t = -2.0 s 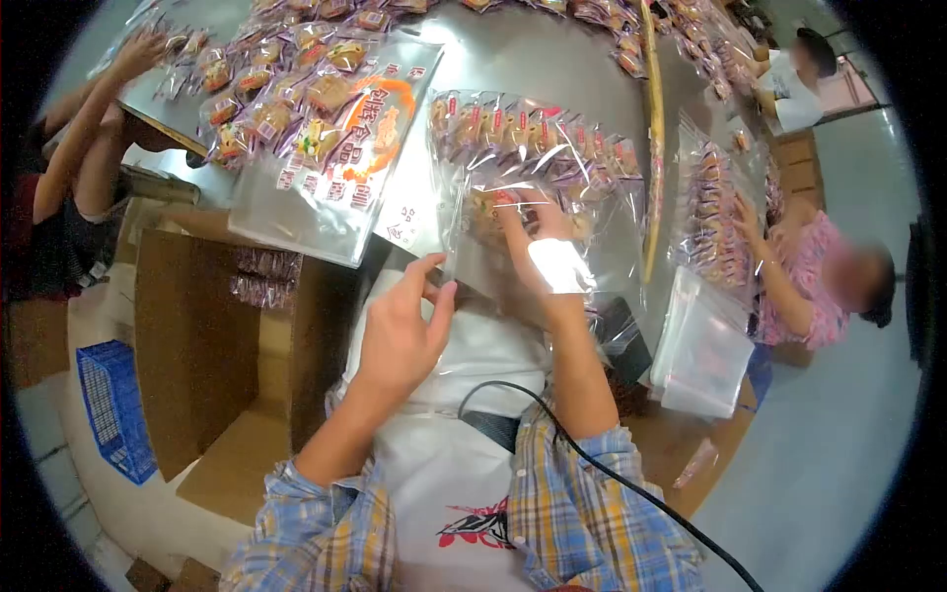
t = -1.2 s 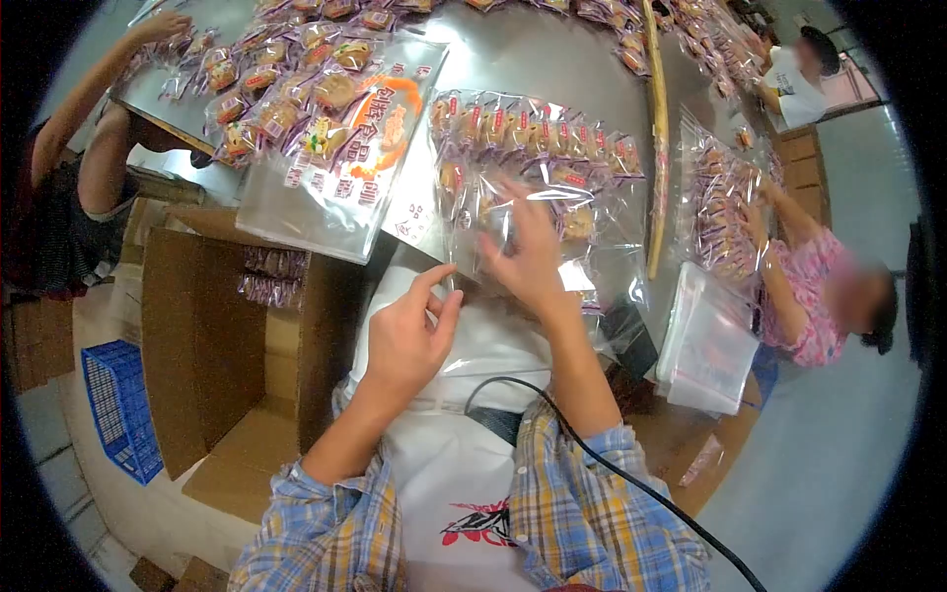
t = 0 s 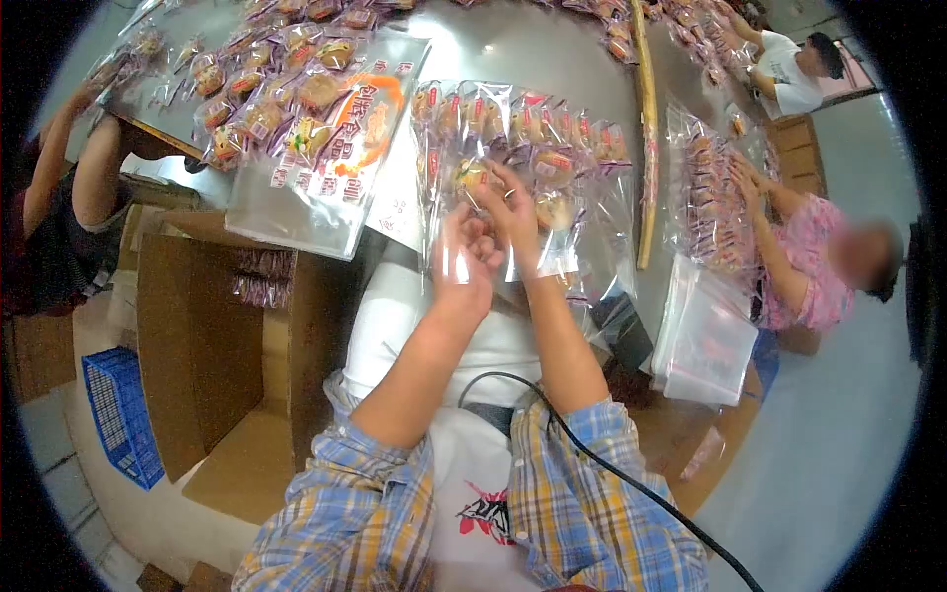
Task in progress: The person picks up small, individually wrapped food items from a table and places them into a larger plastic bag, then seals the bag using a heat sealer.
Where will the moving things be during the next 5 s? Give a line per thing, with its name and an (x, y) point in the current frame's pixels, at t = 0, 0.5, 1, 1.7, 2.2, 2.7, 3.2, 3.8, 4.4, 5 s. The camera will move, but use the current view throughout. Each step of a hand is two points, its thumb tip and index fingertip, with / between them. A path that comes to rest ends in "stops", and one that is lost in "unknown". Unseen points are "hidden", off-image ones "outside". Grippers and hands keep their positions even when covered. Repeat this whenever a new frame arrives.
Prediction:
small bunch of purple-wrapped pastries: (469, 178) (459, 186) (478, 191) (461, 183) (453, 178) (443, 178) (458, 186) (443, 173) (432, 171) (432, 171)
purple-wrapped pastry: (559, 273) (559, 273) (559, 273) (559, 273) (559, 273) (560, 264) (534, 239) (508, 202) (500, 191) (498, 189)
left hand: (458, 203)/(470, 211) (430, 193)/(443, 207) (452, 197)/(450, 185) (498, 216)/(460, 172) (484, 224)/(471, 176) (471, 213)/(468, 183) (478, 216)/(480, 183) (468, 215)/(475, 181) (466, 209)/(478, 167) (488, 215)/(497, 172)
right hand: (478, 185)/(486, 163) (480, 184)/(484, 168) (479, 215)/(496, 171) (470, 210)/(491, 176) (464, 217)/(487, 178) (546, 250)/(569, 211) (554, 236)/(537, 218) (496, 226)/(516, 192) (485, 229)/(502, 183) (542, 203)/(565, 164)

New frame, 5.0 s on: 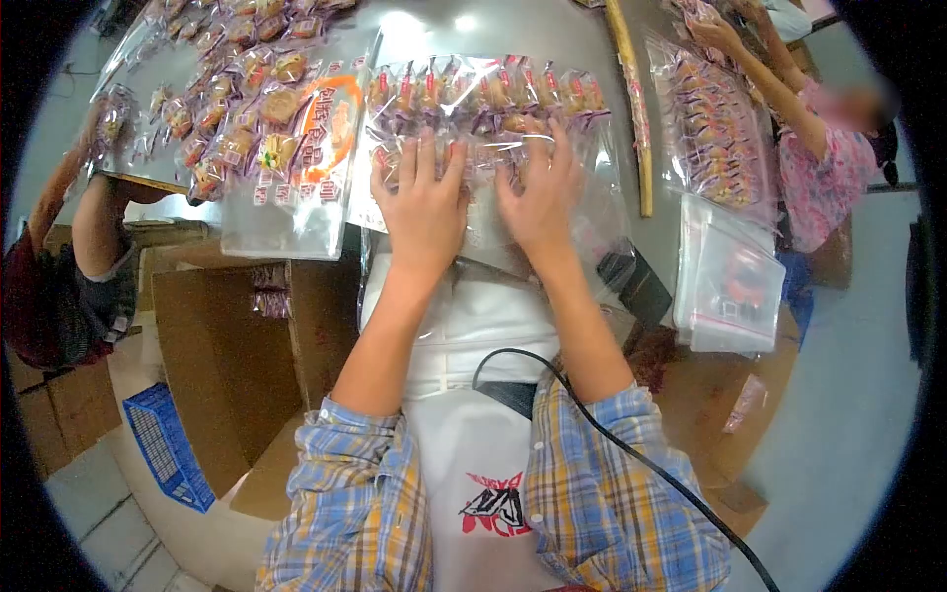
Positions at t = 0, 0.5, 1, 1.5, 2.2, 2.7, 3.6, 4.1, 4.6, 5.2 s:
purple-wrapped pastry: (530, 166) (527, 159) (502, 151) (498, 151) (492, 152) stops
purple-wrapped pastry: (522, 126) (522, 126) hidden hidden (537, 149) (523, 152) stops
handful of purple-wrapped pastries: (277, 129) (277, 129) (277, 129) (277, 129) (277, 129) (277, 129) (277, 129) (277, 129) (266, 140) (288, 94)
left hand: (462, 188)/(460, 142) (456, 186)/(460, 139) (460, 186)/(460, 136) (471, 185)/(478, 137) (472, 180)/(474, 142) (505, 226)/(511, 189) (412, 341)/(422, 337) (318, 263)/(317, 252) (307, 138)/(266, 84) (308, 111)/(284, 77)
right hand: (515, 164)/(528, 119) (516, 160)/(522, 144) (504, 172)/(512, 135) (495, 188)/(499, 131) (519, 169)/(543, 133) (515, 179)/(548, 133) (733, 517)/(751, 520) (762, 541)/(776, 551) (785, 564)/(794, 580) (813, 484)/(838, 475)

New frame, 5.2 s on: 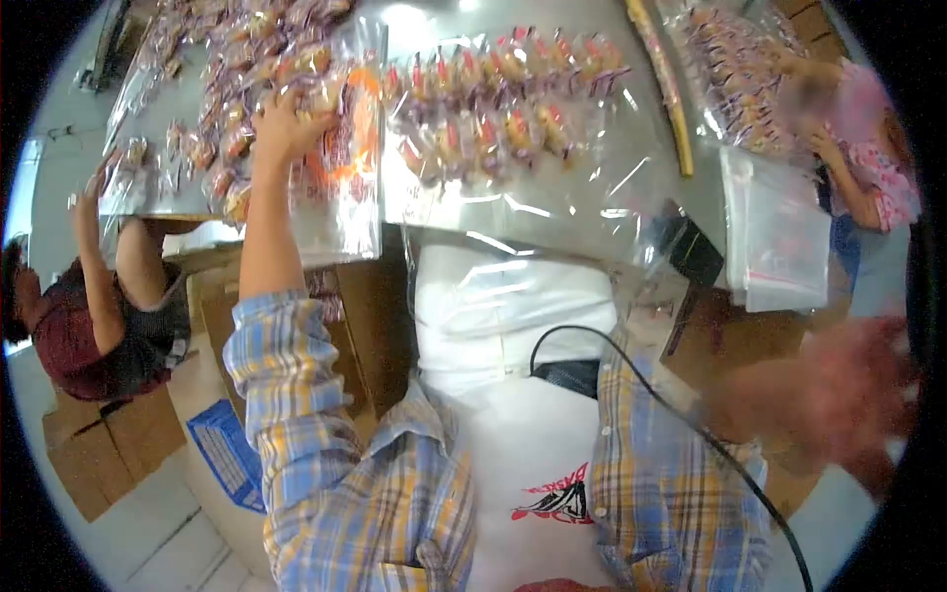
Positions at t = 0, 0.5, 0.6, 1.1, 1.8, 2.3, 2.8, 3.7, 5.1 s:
handful of purple-wrapped pastries: (303, 107) (308, 87) (448, 160) (573, 306) (551, 311) (560, 341) (537, 355) (541, 309) (520, 296)
left hand: (326, 120)/(295, 91) (346, 87)/(312, 46) (471, 178)/(466, 133) (563, 333)/(590, 300) (555, 326)/(516, 234) (562, 370)/(542, 247) (491, 337)/(471, 257) (539, 333)/(511, 253) (518, 318)/(492, 268)

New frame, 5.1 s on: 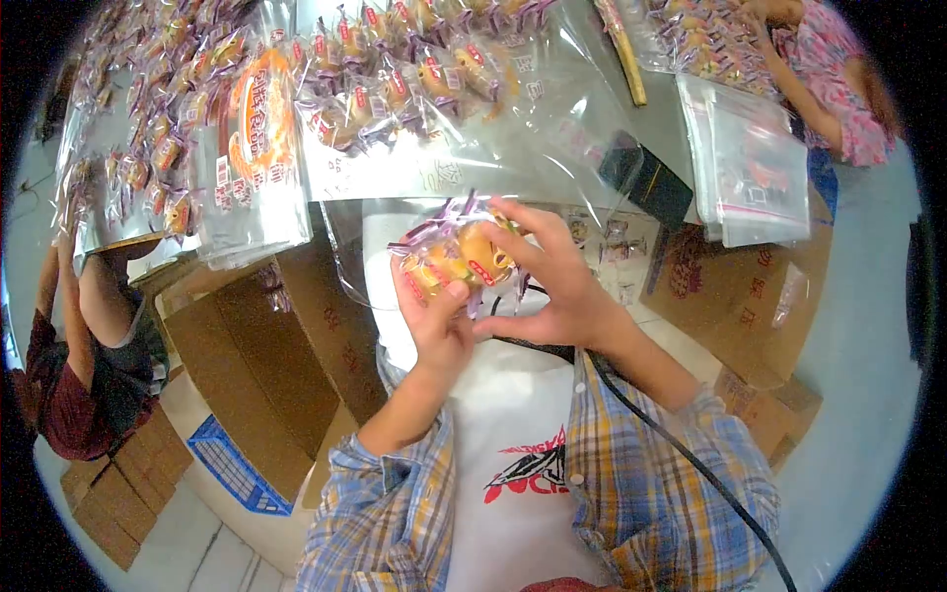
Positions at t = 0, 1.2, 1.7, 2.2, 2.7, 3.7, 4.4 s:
handful of purple-wrapped pastries: (459, 256) (487, 240) (525, 213) (538, 202) (566, 189) (564, 208) (539, 218)
left hand: (456, 282)/(423, 230) (492, 266)/(449, 217) (497, 235)/(488, 196) (532, 265)/(505, 181) (516, 222)/(486, 165) (504, 209)/(487, 164) (487, 206)/(487, 198)
right hand: (481, 331)/(475, 230) (513, 300)/(517, 232) (502, 274)/(503, 203) (504, 265)/(514, 185) (551, 236)/(551, 173) (542, 275)/(549, 217) (532, 283)/(533, 246)

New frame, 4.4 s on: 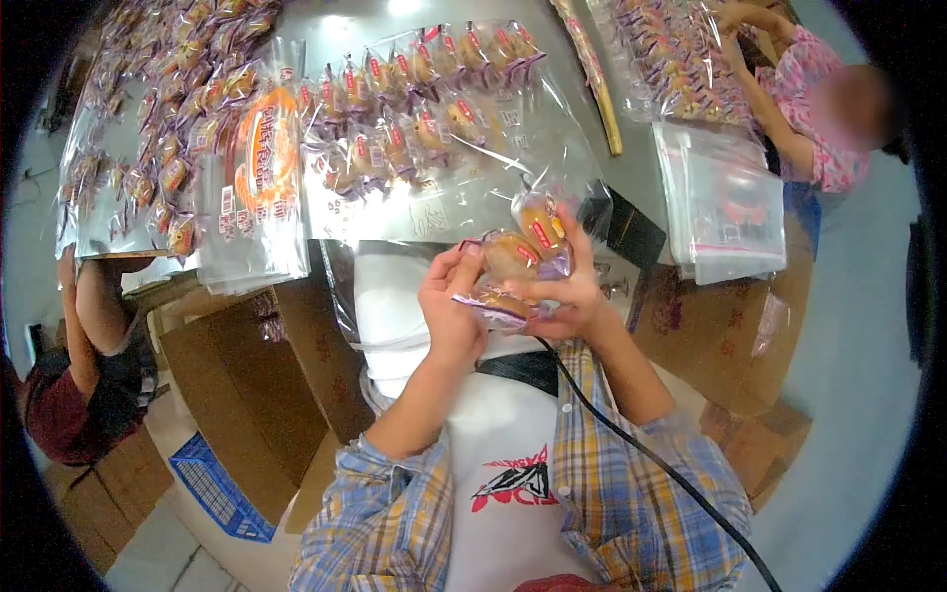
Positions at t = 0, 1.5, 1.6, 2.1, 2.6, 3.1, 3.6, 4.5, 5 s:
handful of purple-wrapped pastries: (518, 263) (538, 180) (536, 174) (513, 148) (509, 127) (499, 125) (497, 105) (515, 96) (495, 95)
left hand: (471, 252)/(472, 245) (481, 168)/(495, 137) (478, 151)/(488, 123) (451, 139)/(455, 93) (471, 160)/(461, 98) (459, 140)/(452, 97) (454, 141)/(465, 103) (487, 137)/(473, 92) (485, 137)/(466, 93)
right hand: (511, 322)/(511, 289) (552, 197)/(544, 171) (545, 189)/(539, 165) (478, 149)/(508, 122) (503, 167)/(507, 111) (487, 155)/(504, 113) (493, 147)/(490, 92) (527, 113)/(546, 88) (504, 113)/(519, 76)

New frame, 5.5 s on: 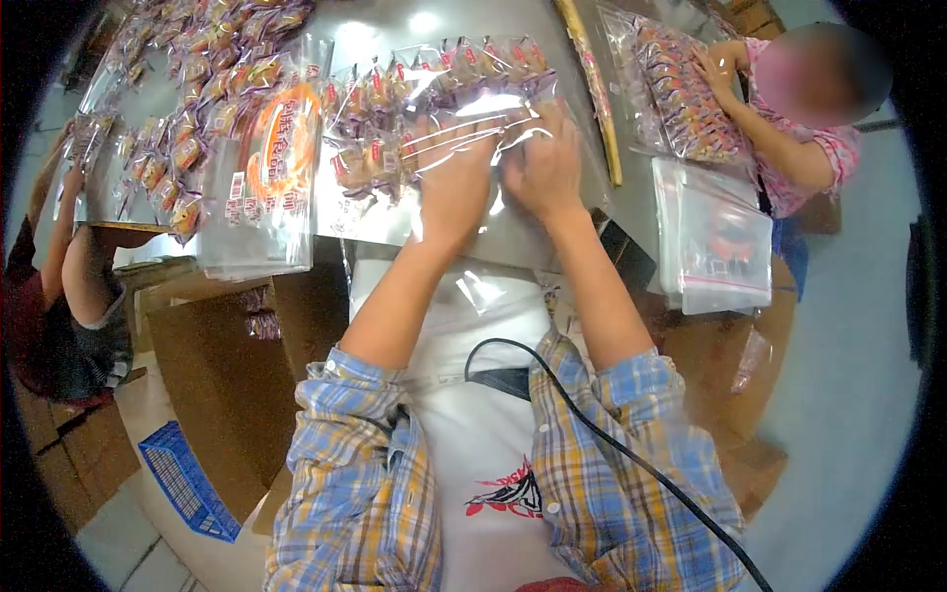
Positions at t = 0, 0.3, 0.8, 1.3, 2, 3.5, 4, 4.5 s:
purple-wrapped pastry: hidden hidden hidden hidden hidden (433, 126) (405, 134) (405, 134)
left hand: (481, 148)/(495, 118) (473, 146)/(473, 117) (469, 138)/(478, 105) (465, 151)/(456, 113) (423, 169)/(424, 138) (465, 180)/(477, 137) (459, 254)/(469, 229) (208, 203)/(183, 190)
right hand: (509, 151)/(514, 123) (500, 155)/(498, 105) (496, 142)/(504, 104) (483, 150)/(499, 119) (477, 151)/(484, 120) (498, 147)/(503, 110) (480, 171)/(474, 125) (515, 242)/(509, 231)

